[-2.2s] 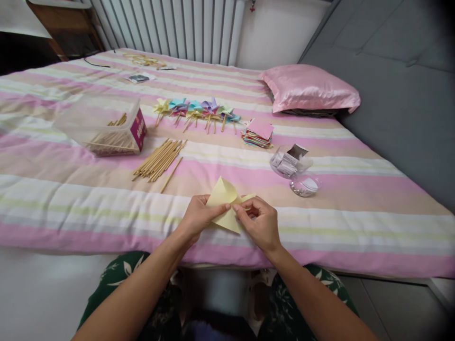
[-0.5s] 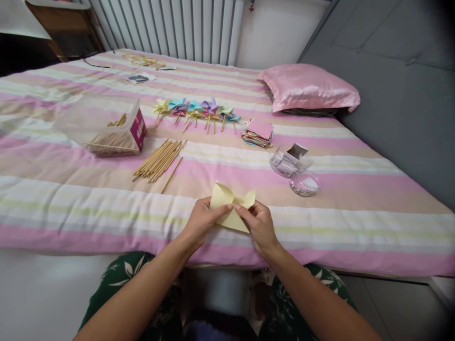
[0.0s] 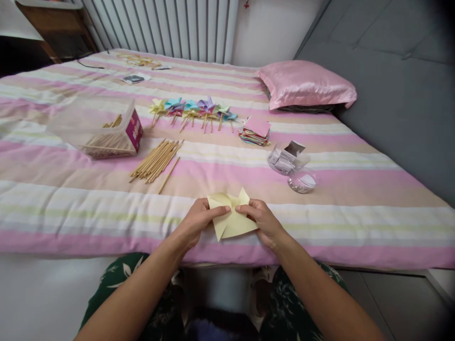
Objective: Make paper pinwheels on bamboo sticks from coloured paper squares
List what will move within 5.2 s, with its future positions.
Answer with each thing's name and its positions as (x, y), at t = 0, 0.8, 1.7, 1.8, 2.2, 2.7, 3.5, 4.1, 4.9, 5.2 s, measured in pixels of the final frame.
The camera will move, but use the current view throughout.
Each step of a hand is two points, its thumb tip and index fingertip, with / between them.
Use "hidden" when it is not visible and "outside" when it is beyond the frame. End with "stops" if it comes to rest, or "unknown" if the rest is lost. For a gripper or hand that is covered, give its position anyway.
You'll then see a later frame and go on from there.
yellow paper pinwheel: (232, 212) (231, 213) (213, 198) (214, 198) (217, 200) (220, 199) (225, 198) (225, 199) (226, 201) (227, 202)
left hand: (233, 208)/(236, 206) (234, 210)/(233, 207) (214, 192)/(212, 190) (214, 193)/(213, 191) (218, 196)/(218, 192) (222, 197)/(220, 197) (227, 201)/(224, 207) (228, 202)/(223, 208) (230, 203)/(228, 204) (232, 205)/(231, 204)
right hand: (235, 207)/(234, 209) (233, 207)/(232, 208) (228, 222)/(217, 211) (225, 222)/(214, 212) (224, 220)/(219, 214) (229, 209)/(229, 209) (230, 206)/(232, 210) (229, 207)/(233, 211) (232, 204)/(241, 192) (233, 204)/(234, 201)

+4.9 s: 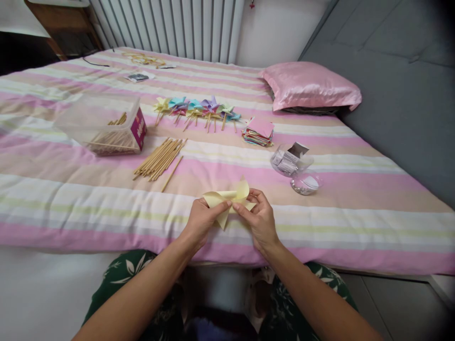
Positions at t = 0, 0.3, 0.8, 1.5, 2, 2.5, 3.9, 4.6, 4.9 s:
yellow paper pinwheel: (230, 201) (231, 202) (234, 210) (232, 228) (227, 212) (214, 197) (226, 197) stops
left hand: (233, 202)/(232, 203) (236, 204)/(234, 203) (225, 196)/(229, 201) (233, 229)/(226, 231) (226, 211)/(218, 215) (216, 195)/(213, 196) (229, 202)/(227, 205) stops
right hand: (235, 203)/(244, 192) (237, 204)/(237, 200) (239, 209)/(236, 207) (238, 228)/(240, 235) (243, 205)/(244, 191) (223, 223)/(214, 214) (233, 206)/(234, 211) stops

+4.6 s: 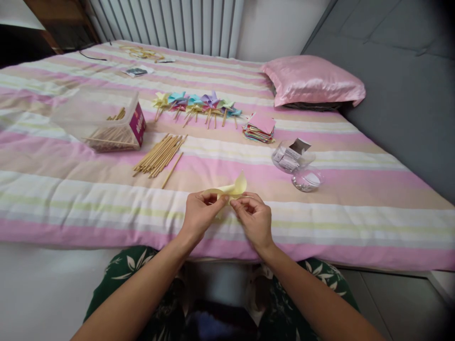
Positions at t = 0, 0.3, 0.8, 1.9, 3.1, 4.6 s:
yellow paper pinwheel: (227, 193) (227, 193) (216, 188) (214, 185) hidden (215, 187)
left hand: (229, 198)/(228, 201) (228, 198)/(226, 202) (215, 189)/(210, 196) (214, 187)/(208, 194) unknown
right hand: (234, 201)/(233, 205) (233, 201)/(232, 205) (257, 185)/(262, 176) (298, 185)/(297, 184) (297, 188)/(290, 182) (297, 184)/(294, 184)

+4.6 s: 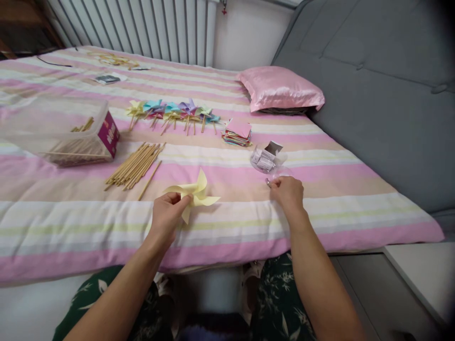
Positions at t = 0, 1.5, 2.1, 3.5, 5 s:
right hand: (273, 184)/(271, 185) (274, 181)/(273, 180) (273, 180)/(274, 184) (279, 181)/(279, 180) (277, 182)/(278, 186)

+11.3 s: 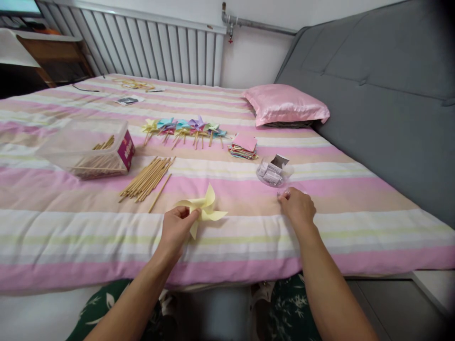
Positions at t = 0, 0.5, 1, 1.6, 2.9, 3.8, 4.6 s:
yellow paper pinwheel: (203, 209) (203, 209) (203, 209) (204, 210) (204, 209) (204, 209) (214, 213)
small metal pin: hidden hidden hidden hidden (234, 205) (236, 207) (218, 226)
left hand: (201, 211)/(195, 220) (201, 211)/(196, 218) (201, 211)/(196, 218) (202, 210)/(198, 218) (203, 210)/(199, 216) (203, 210)/(198, 218) (214, 213)/(209, 223)
right hand: (282, 197)/(284, 198) (281, 197)/(284, 200) (286, 198)/(285, 200) (283, 196)/(285, 199) (238, 204)/(233, 207) (240, 208)/(235, 209) (218, 225)/(218, 225)

